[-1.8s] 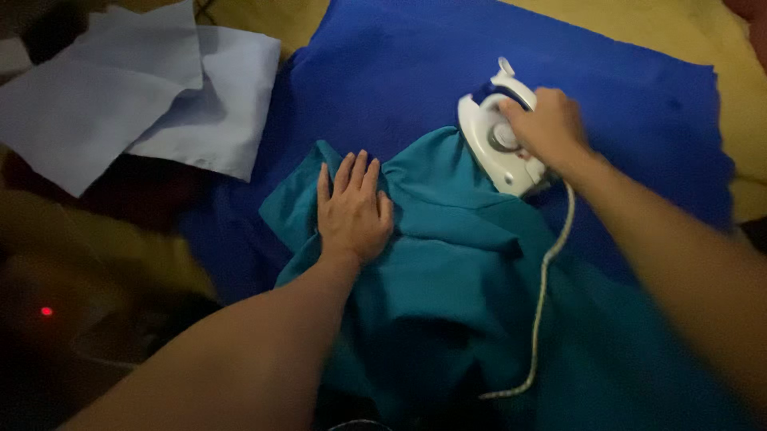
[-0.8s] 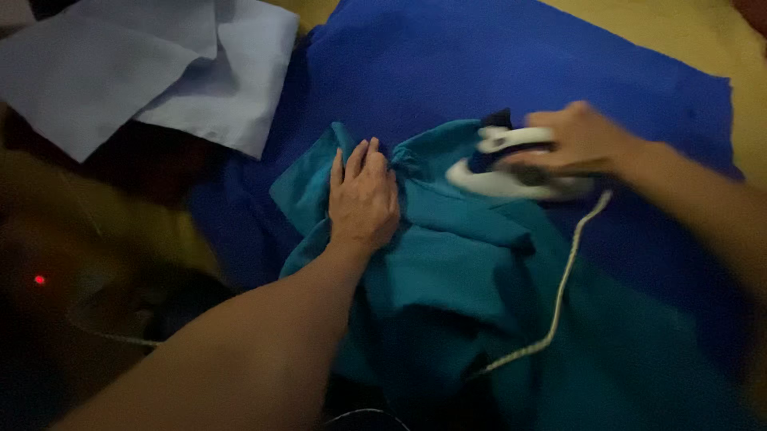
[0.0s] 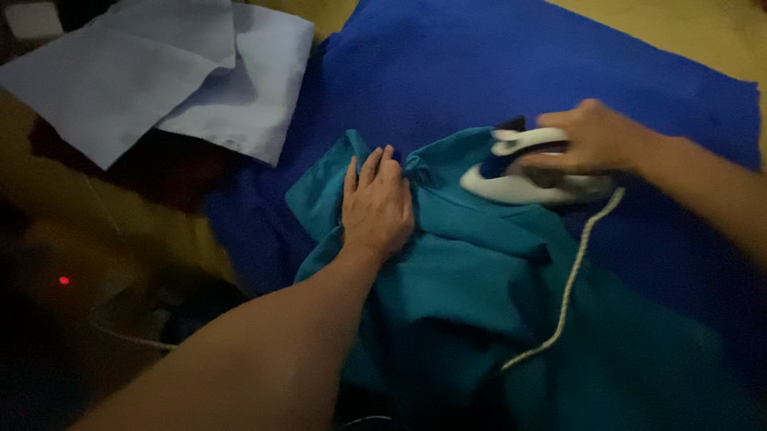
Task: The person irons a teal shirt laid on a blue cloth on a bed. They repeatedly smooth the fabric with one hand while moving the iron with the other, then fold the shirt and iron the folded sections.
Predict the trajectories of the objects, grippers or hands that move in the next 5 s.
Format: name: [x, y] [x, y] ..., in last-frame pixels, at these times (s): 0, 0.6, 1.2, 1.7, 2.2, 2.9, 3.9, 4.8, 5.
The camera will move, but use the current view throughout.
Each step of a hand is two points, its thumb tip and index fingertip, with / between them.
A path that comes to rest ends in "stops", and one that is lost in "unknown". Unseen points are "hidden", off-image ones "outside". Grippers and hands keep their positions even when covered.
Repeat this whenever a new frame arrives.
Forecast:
white corded iron: [535, 171] [528, 169] [532, 166] [744, 224] outside outside stops
teal shirt: [467, 281] [469, 281] [461, 281] [468, 282] [499, 327] [577, 361] [755, 273] [474, 261] [484, 238]
left hand: [404, 182]/[396, 165] [405, 185]/[394, 161] [401, 184]/[392, 167] [400, 187]/[390, 162] [513, 245]/[516, 227] [408, 233]/[409, 186] [643, 167]/[527, 91] [292, 102]/[282, 102] [412, 94]/[378, 16]
right hand: [528, 166]/[536, 146] [517, 163]/[547, 147] [514, 148]/[541, 147] outside [657, 282]/[688, 214] [691, 403]/[648, 324] outside [631, 212]/[626, 188] [647, 157]/[690, 126]

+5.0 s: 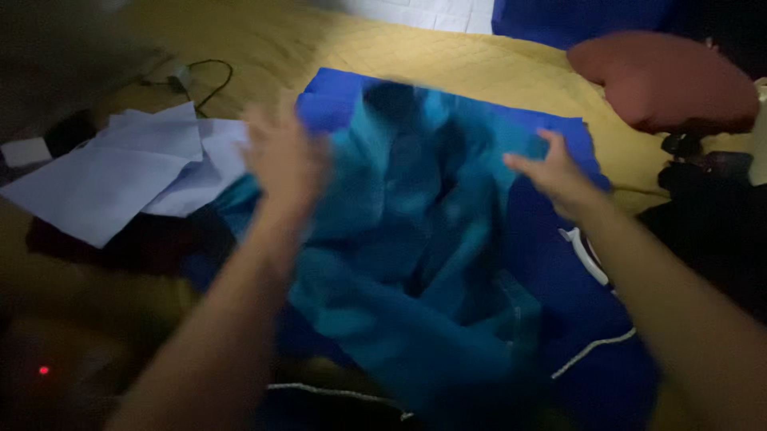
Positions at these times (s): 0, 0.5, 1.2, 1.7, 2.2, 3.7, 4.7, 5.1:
white corded iron: [587, 255] [587, 255] [587, 255] [587, 255] [587, 255] [580, 255] [495, 233] [507, 245]
teal shirt: [407, 239] [388, 235] [380, 258] [367, 271] [418, 215] [382, 250] [374, 252] [373, 241]
left hand: [323, 139]/[287, 91] [435, 229]/[404, 203] [322, 238]/[320, 208] [310, 145]/[293, 124] [323, 71]/[290, 35] [477, 267]/[462, 221] [465, 282]/[444, 235] [468, 252]/[455, 216]
right hand: [507, 155]/[536, 131] [424, 331]/[415, 292] [453, 223]/[460, 196] [480, 238]/[465, 228] [575, 283]/[568, 245] [594, 222]/[587, 204] [504, 204]/[501, 191] [516, 213]/[517, 197]

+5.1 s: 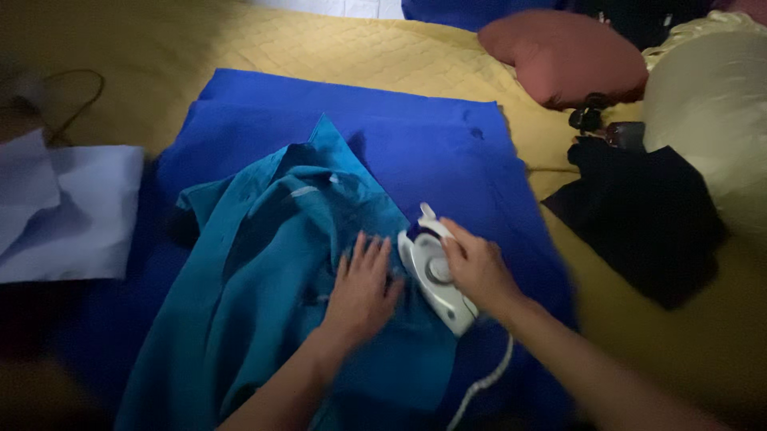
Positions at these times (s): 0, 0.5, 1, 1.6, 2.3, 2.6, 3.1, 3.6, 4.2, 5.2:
white corded iron: [437, 273] [463, 308] [391, 223] [395, 229] [405, 241] [423, 266] [388, 224] [457, 302] [410, 236] [348, 154]
teal shirt: [294, 287] [282, 301] [290, 294] [285, 294] [279, 298] [281, 299] [284, 293] [278, 303] [287, 302] [294, 294]
left hand: [400, 283]/[383, 243] [359, 260]/[348, 229] [365, 264]/[355, 237] [357, 265]/[347, 238] [356, 267]/[347, 241] [357, 266]/[348, 241] [360, 268]/[352, 241] [360, 268]/[351, 242] [360, 272]/[344, 239] [365, 281]/[357, 240]
right hand: [443, 236]/[443, 216] [471, 275]/[463, 252] [395, 190]/[392, 174] [403, 200]/[400, 183] [410, 202]/[408, 184] [429, 234]/[421, 213] [393, 186]/[390, 172] [464, 268]/[456, 243] [412, 200]/[409, 182] [342, 116]/[341, 104]

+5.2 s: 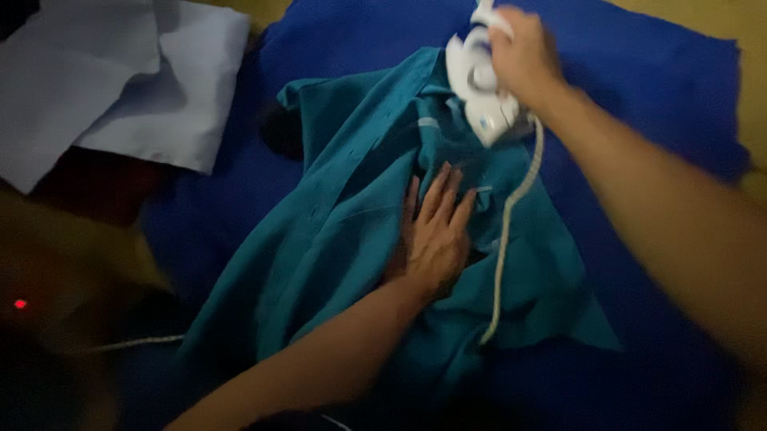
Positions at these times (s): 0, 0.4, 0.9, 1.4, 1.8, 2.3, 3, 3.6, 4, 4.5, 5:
white corded iron: [482, 81] [555, 183] [496, 90] [567, 237] [553, 204] [683, 265] [555, 225] [541, 213] [600, 292] [503, 143] [588, 290]
teal shirt: [389, 227] [375, 231] [382, 228] [371, 217] [383, 231] [380, 231] [386, 236] [378, 230] [374, 233] [386, 228] [375, 233]
left hand: [469, 235]/[471, 188] [472, 238]/[475, 189] [474, 234]/[474, 190] [471, 222]/[467, 181] [501, 253]/[511, 223] [519, 322]/[509, 283] [498, 288]/[510, 239] [483, 288]/[486, 226] [491, 288]/[472, 207] [496, 301]/[461, 199] [491, 298]/[453, 199]
right hand: [494, 28]/[496, 11] [582, 145]/[580, 120] [510, 40]/[505, 27] [601, 204]/[597, 178] [565, 151]/[558, 133] [714, 215]/[715, 188] [578, 186]/[578, 166] [562, 175]/[557, 152] [616, 256]/[610, 225] [521, 99]/[517, 87] [618, 260]/[615, 233]

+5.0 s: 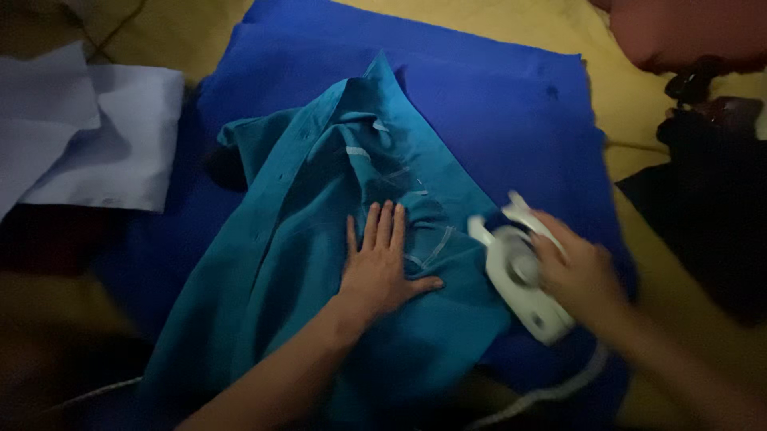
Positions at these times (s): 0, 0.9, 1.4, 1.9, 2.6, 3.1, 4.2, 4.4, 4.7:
white corded iron: [523, 271] [487, 220] [523, 239] [493, 221] [509, 232] [497, 225] [508, 238] [455, 189] [516, 249]
teal shirt: [330, 245] [339, 233] [344, 236] [345, 236] [341, 240] [338, 239] [330, 235] [335, 244] [336, 237]
left hand: [442, 290]/[398, 207] [428, 275]/[405, 208] [428, 288]/[410, 226] [426, 291]/[408, 230] [423, 287]/[407, 229] [420, 291]/[406, 232] stops
right hand: [539, 240]/[537, 218] [494, 184]/[493, 165] [533, 203]/[530, 184] [495, 184]/[488, 170] [507, 198]/[494, 185] [498, 188]/[491, 174] [514, 203]/[512, 185] [456, 153]/[449, 142] [517, 215]/[511, 197]

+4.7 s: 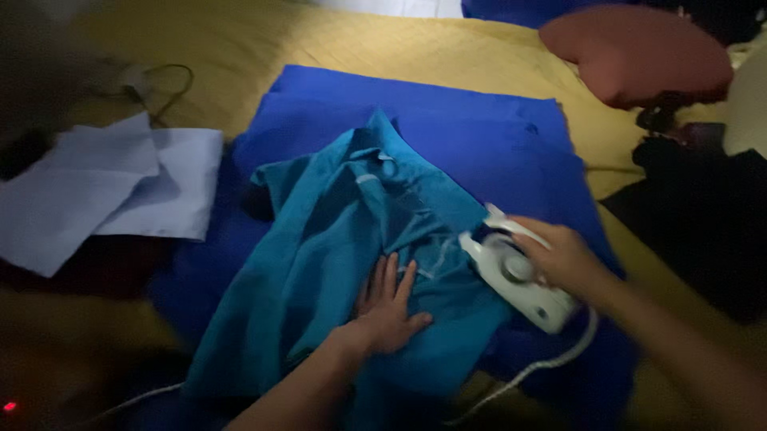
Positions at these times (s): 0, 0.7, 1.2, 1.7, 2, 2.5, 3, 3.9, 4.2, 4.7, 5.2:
white corded iron: [518, 271] [502, 251] [450, 202] [540, 282] [460, 206] [545, 275] [493, 238] [514, 269] [483, 227] [540, 264] [652, 261]
teal shirt: [348, 266] [345, 267] [350, 263] [339, 266] [346, 267] [345, 263] [347, 263] [347, 260] [347, 262] [362, 264] [392, 263]
left hand: [431, 318]/[409, 262] [428, 320]/[406, 262] [430, 326]/[410, 266] [428, 326]/[406, 267] [431, 327]/[411, 268] [427, 316]/[406, 261] [425, 315]/[405, 263] [428, 314]/[408, 260] [430, 310]/[409, 259] [423, 314]/[414, 266] [349, 237]/[328, 192]
right hand: [516, 238]/[509, 222] [500, 217]/[500, 202] [450, 168]/[450, 157] [549, 252]/[550, 231] [464, 174]/[463, 162] [549, 246]/[552, 221] [490, 206]/[482, 196] [522, 235]/[523, 222] [484, 194]/[480, 193] [537, 254]/[531, 223] [596, 288]/[600, 242]

